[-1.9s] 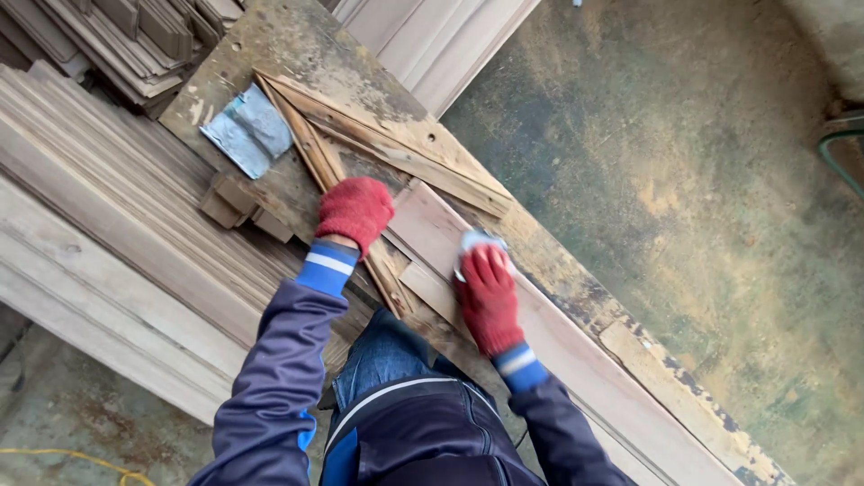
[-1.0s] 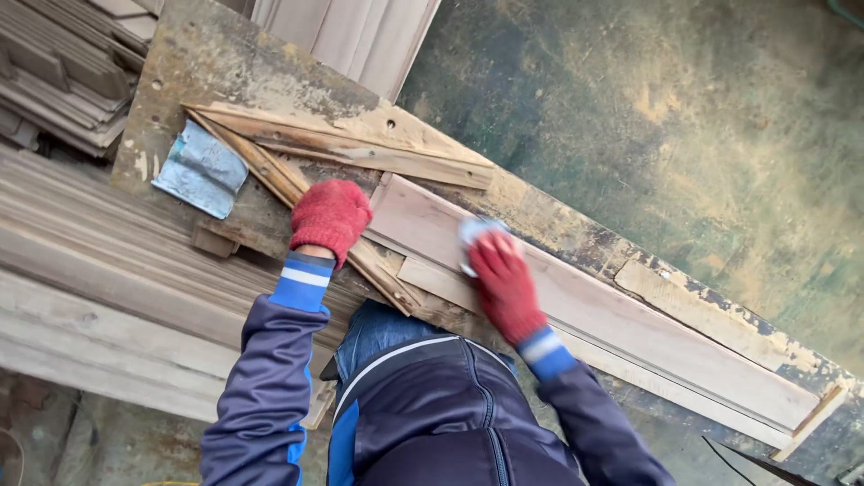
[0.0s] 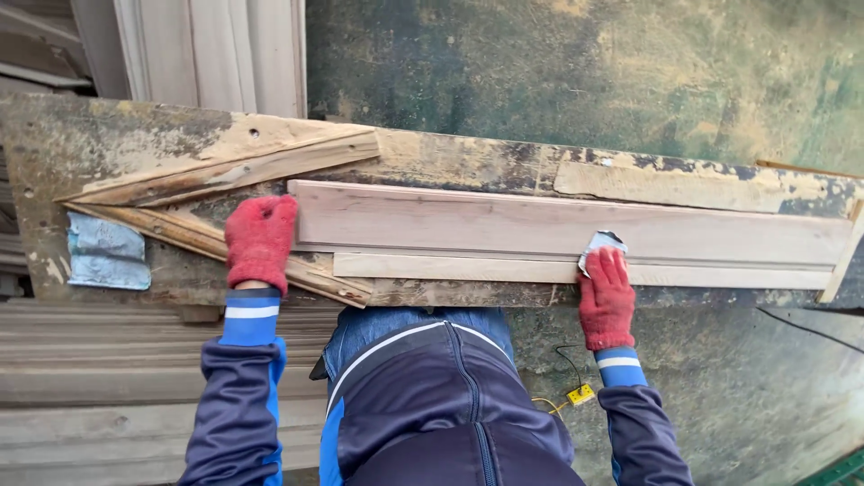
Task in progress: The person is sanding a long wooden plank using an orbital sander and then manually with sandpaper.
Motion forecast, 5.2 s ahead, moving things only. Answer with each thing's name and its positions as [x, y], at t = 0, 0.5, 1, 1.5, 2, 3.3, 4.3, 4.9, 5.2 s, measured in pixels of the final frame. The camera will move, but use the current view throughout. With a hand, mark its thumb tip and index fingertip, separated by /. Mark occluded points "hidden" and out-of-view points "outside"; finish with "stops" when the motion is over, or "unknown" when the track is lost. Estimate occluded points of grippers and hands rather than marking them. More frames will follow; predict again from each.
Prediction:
long pale wooden plank: [560, 232] [521, 259] [566, 264] [548, 267] [544, 269] [548, 268] [547, 270] [599, 263] [600, 255]
folded pale blue sandpaper: [603, 251] [606, 276] [433, 272] [462, 275] [384, 287] [451, 281] [320, 290] [520, 280] [501, 279]
left hand: [288, 203]/[288, 207] [265, 270]/[266, 272] [298, 269]/[283, 276] [298, 270]/[284, 270] [296, 271]/[280, 273] [298, 272]/[271, 273] [294, 273]/[267, 270] [403, 237]/[369, 199] [419, 229]/[382, 189]
right hand: [575, 277]/[586, 254] [577, 295]/[589, 274] [435, 307]/[420, 290] [461, 305]/[442, 291] [391, 312]/[369, 305] [452, 304]/[434, 295] [322, 318]/[303, 298] [519, 301]/[508, 287] [503, 300]/[491, 286]

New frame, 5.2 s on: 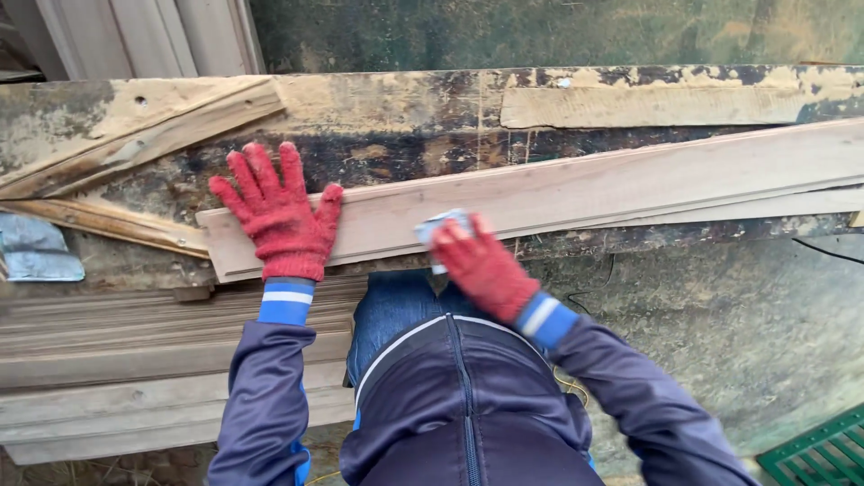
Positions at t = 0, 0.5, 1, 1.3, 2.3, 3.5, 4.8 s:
folded pale blue sandpaper: [444, 234] [414, 233] [480, 229] [550, 217] [569, 210] [725, 194] [815, 166]
left hand: [339, 186]/[287, 143] [341, 187]/[290, 143] [339, 185]/[295, 140] [480, 163]/[452, 114] [483, 161]/[451, 120] [581, 137]/[537, 113] [584, 139]/[544, 110]
right hand: [449, 256]/[432, 242] [427, 261]/[409, 242] [487, 257]/[473, 230] [555, 239]/[539, 225] [575, 229]/[559, 210] [720, 213]/[711, 205] [788, 197]/[791, 173]

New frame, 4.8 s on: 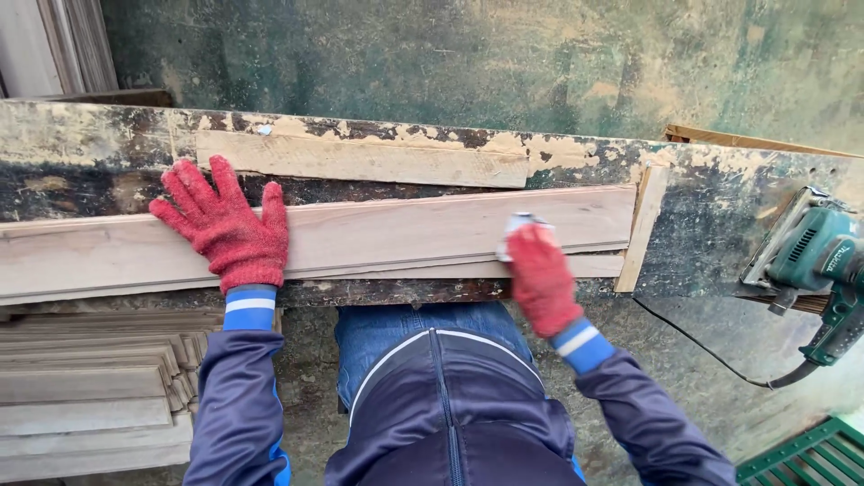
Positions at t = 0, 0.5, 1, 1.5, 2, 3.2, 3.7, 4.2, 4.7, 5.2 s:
long pale wooden plank: [243, 247] [265, 241] [276, 244] [263, 245] [238, 246] [207, 247] [241, 238] [257, 242] [291, 235] [292, 237]
folded pale blue sandpaper: [522, 231] [542, 238] [533, 239] [432, 253] [401, 250] [274, 259] [257, 258] [469, 245] [575, 240] [590, 232]
left hand: [278, 185]/[215, 152] [277, 187]/[219, 151] [278, 192]/[224, 160] [274, 187]/[218, 155] [271, 183]/[210, 152] [212, 197]/[155, 151] [216, 196]/[152, 147] [335, 182]/[294, 137] [413, 183]/[380, 142] [412, 183]/[376, 143]
right hand: [503, 260]/[500, 236] [521, 261]/[515, 245] [530, 264]/[518, 241] [432, 281]/[417, 256] [403, 282]/[383, 256] [280, 288]/[263, 274] [267, 285]/[247, 272] [464, 267]/[448, 255] [561, 260]/[548, 244] [567, 255]/[564, 238]

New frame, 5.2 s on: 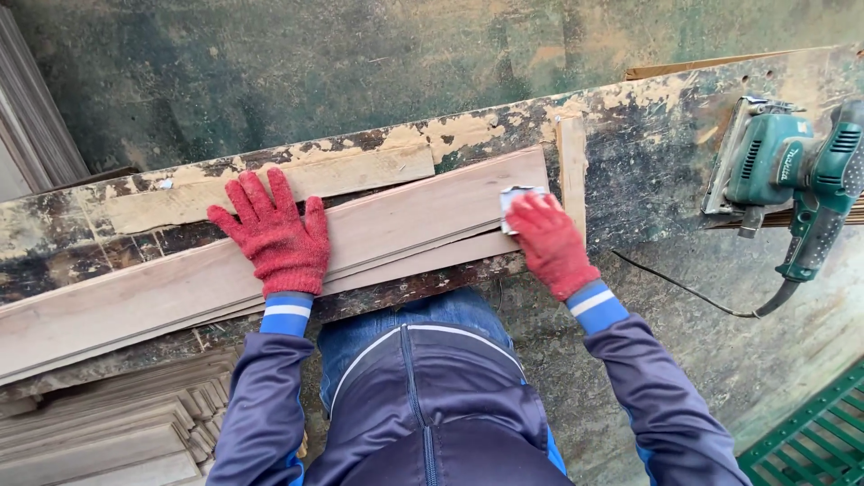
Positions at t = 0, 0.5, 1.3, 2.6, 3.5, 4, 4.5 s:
folded pale blue sandpaper: [521, 203] [534, 191] [475, 217] [458, 201] [525, 204] [527, 206] [451, 233]
right hand: [504, 231]/[498, 215] [506, 217]/[510, 202] [463, 239]/[464, 219] [444, 224]/[445, 213] [494, 221]/[505, 209] [497, 234]/[503, 218] [448, 261]/[427, 247]

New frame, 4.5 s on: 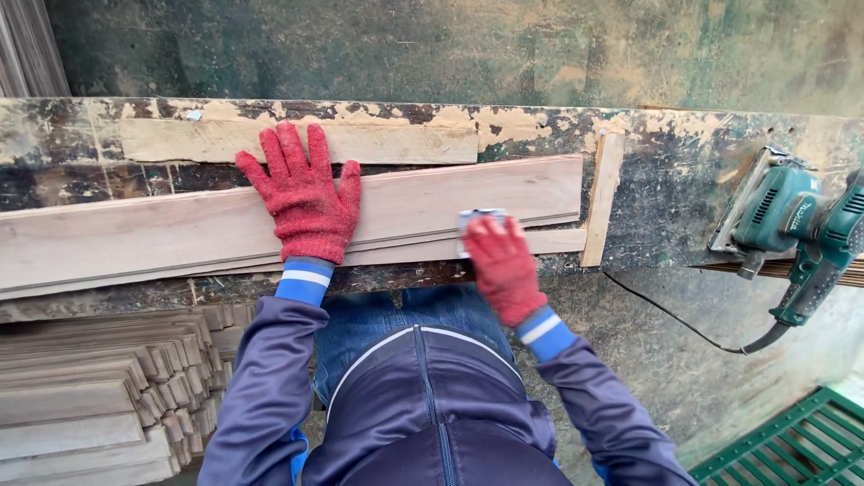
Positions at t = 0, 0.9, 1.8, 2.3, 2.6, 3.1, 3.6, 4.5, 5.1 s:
long pale wooden plank: [223, 229] [228, 233] [214, 239] [215, 237] [223, 237] [222, 232] [227, 231] [215, 232] [152, 247]
folded pale blue sandpaper: [482, 224] [475, 224] [518, 174] [571, 164] [458, 196] [454, 201] [574, 161] [400, 208] [376, 223]
left hand: [356, 164]/[315, 127] [359, 169]/[317, 130] [356, 170]/[313, 130] [356, 171]/[312, 132] [357, 170]/[312, 130] [355, 166]/[308, 126] [361, 171]/[318, 131] [359, 167]/[315, 123] [346, 179]/[304, 137]
right hand: [473, 251]/[456, 233] [468, 246]/[463, 231] [496, 193]/[499, 184] [538, 181]/[550, 167] [451, 217]/[450, 198] [443, 226]/[441, 208] [548, 180]/[559, 166] [398, 240]/[379, 219] [373, 248]/[365, 230]

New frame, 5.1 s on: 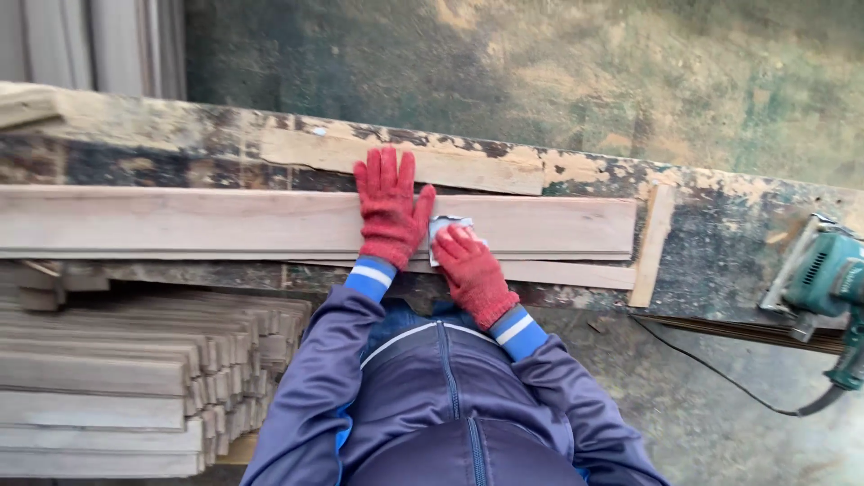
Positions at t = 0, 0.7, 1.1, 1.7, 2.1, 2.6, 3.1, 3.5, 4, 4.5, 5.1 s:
long pale wooden plank: [277, 224] [281, 243] [309, 231] [343, 230] [356, 230] [380, 266] [347, 258] [324, 241] [293, 251] [289, 245] [302, 247]
folded pale blue sandpaper: [451, 232] [537, 418] [612, 414] [719, 457] [699, 430] [658, 374] [446, 269] [321, 252] [149, 274] [158, 248] outside
left hand: [432, 190]/[407, 152] [337, 258]/[313, 238] [363, 239]/[338, 227] unknown
right hand: [445, 254]/[441, 237] [527, 426]/[538, 420] [604, 433]/[612, 423] [721, 467]/[725, 459] [695, 439]/[705, 434] [670, 380]/[667, 371] [458, 293]/[451, 280] [319, 277]/[307, 265] [151, 302]/[142, 289] [169, 286]/[141, 265] [4, 286]/outside

